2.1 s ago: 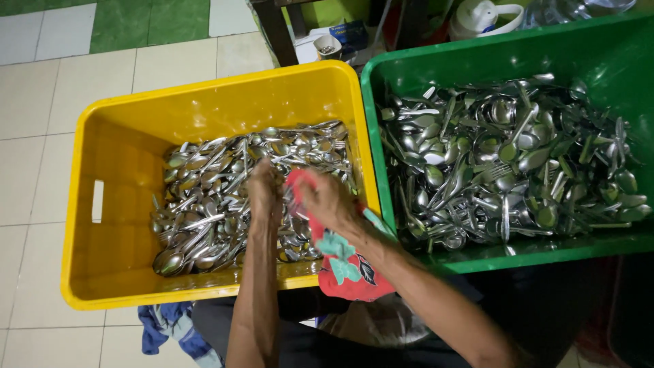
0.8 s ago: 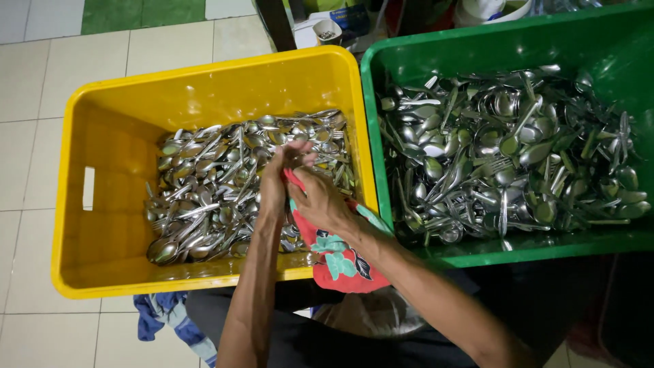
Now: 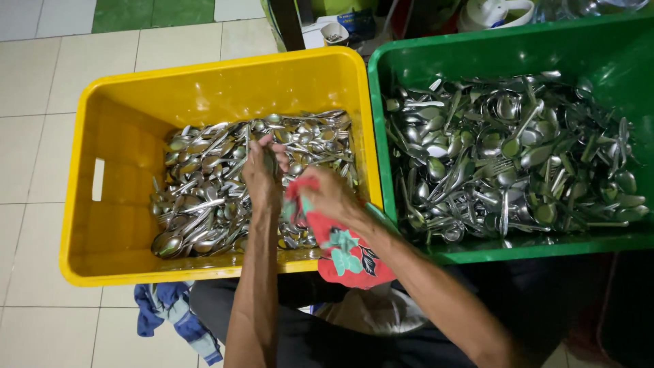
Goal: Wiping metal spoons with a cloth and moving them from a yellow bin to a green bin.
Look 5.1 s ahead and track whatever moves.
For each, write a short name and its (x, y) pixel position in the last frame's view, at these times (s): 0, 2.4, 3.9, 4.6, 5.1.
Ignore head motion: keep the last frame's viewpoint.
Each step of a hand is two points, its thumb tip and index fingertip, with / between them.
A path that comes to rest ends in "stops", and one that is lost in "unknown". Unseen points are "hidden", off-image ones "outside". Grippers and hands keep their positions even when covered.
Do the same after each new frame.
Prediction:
red floral cloth: (342, 245) (345, 259) (342, 259) (349, 235) (347, 241)
metal spoon: hidden hidden hidden (280, 158) (301, 158)
left hand: (254, 145)/(272, 141) outside/(368, 355) (312, 139)/(310, 137) (268, 133)/(273, 138) (294, 140)/(295, 147)
right hand: (304, 193)/(301, 189) (307, 212)/(314, 212) (308, 212)/(314, 212) (325, 160)/(336, 168) (304, 174)/(312, 168)

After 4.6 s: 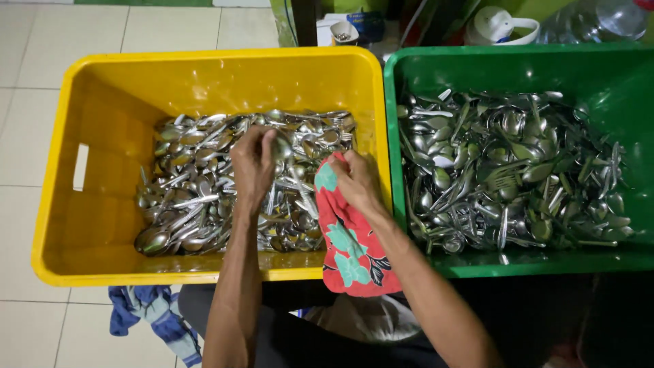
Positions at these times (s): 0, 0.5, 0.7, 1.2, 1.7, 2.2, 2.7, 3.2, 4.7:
red floral cloth: (349, 240) (349, 246) (347, 246) (345, 248) (346, 253) (347, 240) (344, 243) (343, 243) (342, 231)
metal spoon: (285, 156) (305, 158) (308, 159) (293, 153) (279, 155) (286, 151) (291, 174) (297, 177) (310, 171)
left hand: (274, 130)/(279, 135) (301, 138)/(301, 146) (304, 139)/(304, 146) (277, 131)/(282, 138) (248, 119)/(256, 121) (272, 167)/(287, 173) (291, 186)/(305, 198) (288, 190)/(304, 200) (311, 193)/(314, 175)
right hand: (331, 162)/(340, 171) (309, 175)/(317, 169) (309, 171)/(312, 176) (307, 181)/(308, 191) (306, 191)/(310, 200) (320, 159)/(321, 146) (297, 167)/(298, 164) (305, 160)/(305, 151) (313, 158)/(317, 153)

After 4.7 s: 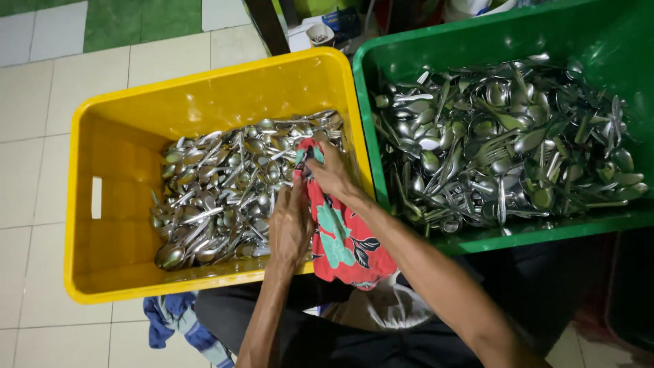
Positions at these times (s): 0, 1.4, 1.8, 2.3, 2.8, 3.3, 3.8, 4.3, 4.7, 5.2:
red floral cloth: (342, 230) (339, 245) (335, 240) (334, 246) (337, 236) (340, 251) (340, 243) (338, 240) (344, 253) (333, 261)
metal spoon: (302, 176) (265, 168) (278, 171) (272, 188) (276, 169) (277, 163) (295, 174) (298, 164) (258, 162) (445, 42)
left hand: (302, 196)/(304, 179) (232, 153)/(248, 146) (258, 155)/(261, 144) (241, 150)/(251, 141) (251, 159)/(267, 163) (270, 157)/(283, 163) (297, 178)/(309, 178) (291, 168)/(304, 173) (264, 168)/(267, 170) (337, 104)/(341, 70)
right hand: (305, 163)/(309, 158) (295, 181)/(295, 178) (285, 189)/(286, 181) (290, 199)/(291, 206) (289, 186)/(282, 166) (296, 195)/(302, 178) (303, 166)/(292, 155) (312, 156)/(309, 141) (303, 208)/(298, 203) (300, 227)/(305, 227)

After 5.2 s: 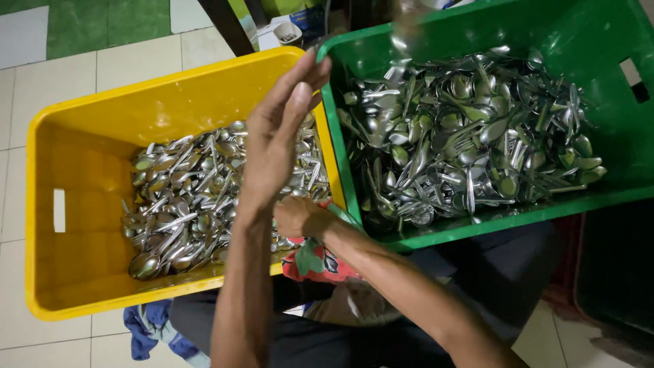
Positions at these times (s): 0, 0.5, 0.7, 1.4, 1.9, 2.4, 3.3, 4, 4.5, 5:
red floral cloth: (319, 256) (324, 264) (326, 263) (325, 267) (324, 260) (327, 254) (378, 201) (341, 210) (342, 217) (335, 211)
metal spoon: hidden hidden hidden hidden hidden (250, 175) (257, 154) (252, 153) (262, 161) (256, 152)
left hand: (300, 96)/(303, 60) (268, 173)/(271, 169) (292, 174)/(290, 171) (266, 167)/(260, 163) (266, 184)/(264, 178) (244, 177)/(243, 178) (254, 179)/(260, 181) (252, 175)/(259, 179) (256, 179)/(265, 186) (246, 178)/(261, 183)
right hand: (284, 224)/(289, 223) (295, 233)/(294, 231) (296, 235)/(297, 231) (295, 234)/(296, 232) (294, 233)/(294, 229) (285, 204)/(288, 197) (385, 107)/(391, 91) (266, 154)/(255, 138) (274, 146)/(274, 141) (289, 123)/(281, 106)

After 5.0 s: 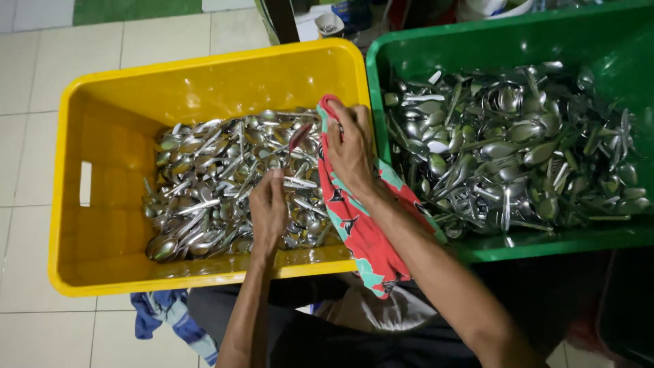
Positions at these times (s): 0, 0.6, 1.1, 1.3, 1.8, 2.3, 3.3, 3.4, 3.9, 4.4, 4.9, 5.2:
red floral cloth: (368, 220) (372, 227) (367, 223) (370, 222) (370, 220) (371, 233) (374, 234) (375, 234) (384, 227) (354, 238) (360, 240) (372, 240)
metal spoon: (292, 149) (295, 162) (305, 162) (308, 161) (314, 178) (313, 199) (286, 161) (288, 160) (272, 169) (284, 164) (285, 130) (318, 105)
left hand: (279, 175)/(293, 182) (284, 177)/(293, 187) (293, 180)/(295, 184) (303, 180)/(305, 180) (278, 168)/(290, 157) (294, 139)/(311, 131) (277, 139)/(294, 128) (275, 138)/(300, 134) (242, 140)/(271, 148) (272, 132)/(291, 148) (270, 128)/(299, 137) (315, 175)/(330, 186)
right hand: (331, 124)/(326, 105) (305, 143)/(297, 133) (326, 127)/(319, 115) (308, 140)/(311, 137) (312, 135)/(316, 151) (289, 178)/(289, 171) (300, 180)/(292, 157) (303, 177)/(299, 161) (295, 195)/(298, 185) (285, 188)/(288, 192) (296, 169)/(295, 166) (319, 144)/(322, 152)

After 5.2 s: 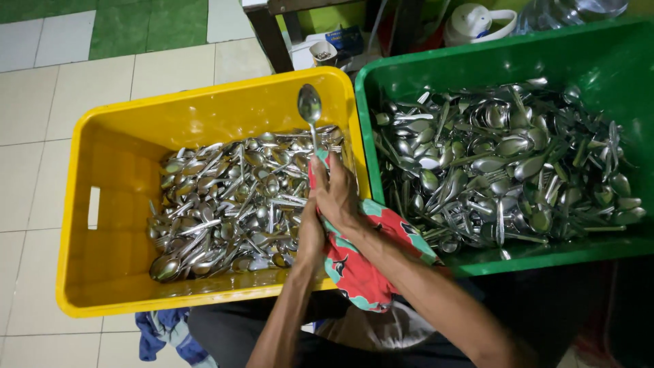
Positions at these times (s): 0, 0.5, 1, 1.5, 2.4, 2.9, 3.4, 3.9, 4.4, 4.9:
red floral cloth: (368, 254) (364, 250) (369, 251) (365, 248) (348, 243) (356, 244) (369, 245) (347, 238) (353, 252) (348, 257)
metal spoon: (313, 125) (256, 171) (292, 180) (282, 192) (260, 187) (271, 194) (288, 207) (300, 199) (281, 193) (265, 197)
left hand: (311, 192)/(327, 202) (259, 169)/(274, 163) (286, 197)/(298, 208) (282, 211)/(295, 217) (286, 203)/(286, 213) (269, 208)/(293, 222) (287, 218)/(300, 228) (298, 212)/(314, 224) (281, 179)/(277, 164) (241, 173)/(248, 160)
right hand: (314, 162)/(318, 169) (293, 198)/(298, 203) (299, 181)/(295, 180) (304, 170)/(296, 160) (314, 170)/(304, 174) (301, 180)/(312, 171) (298, 197)/(297, 186) (305, 165)/(308, 174) (286, 214)/(295, 212) (281, 220)/(296, 231)

